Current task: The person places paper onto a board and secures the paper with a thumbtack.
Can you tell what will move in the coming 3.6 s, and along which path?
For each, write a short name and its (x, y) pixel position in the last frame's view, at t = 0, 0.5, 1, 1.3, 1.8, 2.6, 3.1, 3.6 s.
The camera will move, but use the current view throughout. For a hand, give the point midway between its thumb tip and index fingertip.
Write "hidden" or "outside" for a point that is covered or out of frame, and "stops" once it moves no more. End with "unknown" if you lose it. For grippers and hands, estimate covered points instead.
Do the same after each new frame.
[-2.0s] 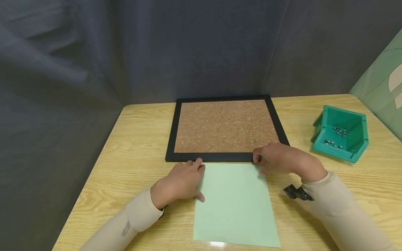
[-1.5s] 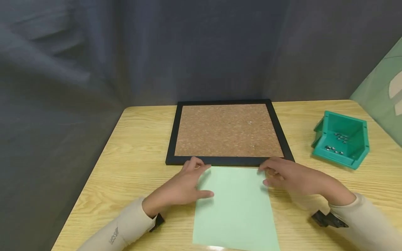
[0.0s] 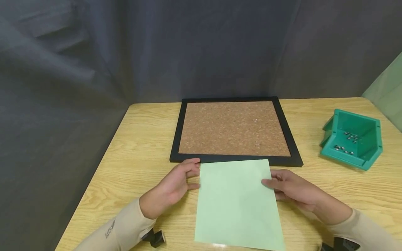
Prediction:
light green paper sheet: (237, 202) (240, 192) (232, 180) (227, 172) (229, 166) (227, 156) (229, 142) (231, 120)
left hand: (204, 165) (210, 168) (213, 169) (209, 165) (211, 163) (206, 161) (204, 147) (205, 125)
right hand: (263, 180) (266, 173) (259, 164) (256, 169) (259, 170) (258, 167) (263, 154) (264, 127)

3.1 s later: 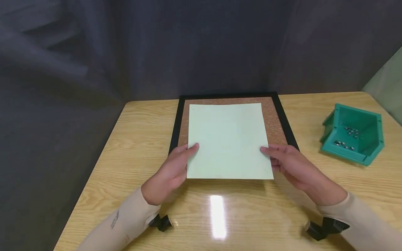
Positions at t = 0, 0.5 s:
light green paper sheet: (228, 140) (229, 118)
left hand: (202, 145) (203, 122)
right hand: (262, 152) (263, 124)

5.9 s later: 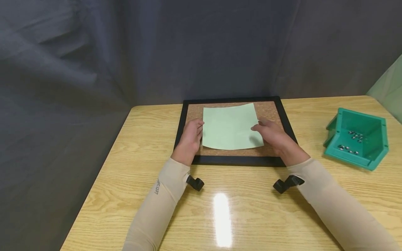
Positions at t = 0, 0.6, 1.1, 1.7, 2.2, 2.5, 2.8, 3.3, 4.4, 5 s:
black-framed cork board: (234, 128) (234, 128) (234, 128) (234, 128) (234, 128) (234, 128) (234, 128) (234, 128) (234, 132) (233, 137)
left hand: (205, 121) (207, 121) (208, 120) (206, 119) (229, 127) (232, 139) (234, 150) (229, 162) (227, 169) (226, 176)

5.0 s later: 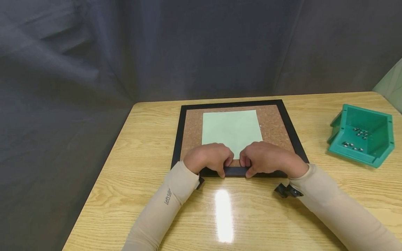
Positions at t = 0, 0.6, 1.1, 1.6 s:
left hand: (228, 173) (228, 177) (227, 179) (228, 153)
right hand: (251, 174) (252, 177) (251, 180) (242, 164)

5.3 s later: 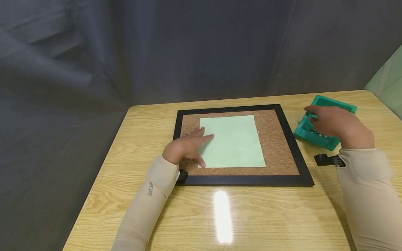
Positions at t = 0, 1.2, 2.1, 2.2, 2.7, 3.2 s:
right hand: (313, 114) (317, 123) (314, 128) stops

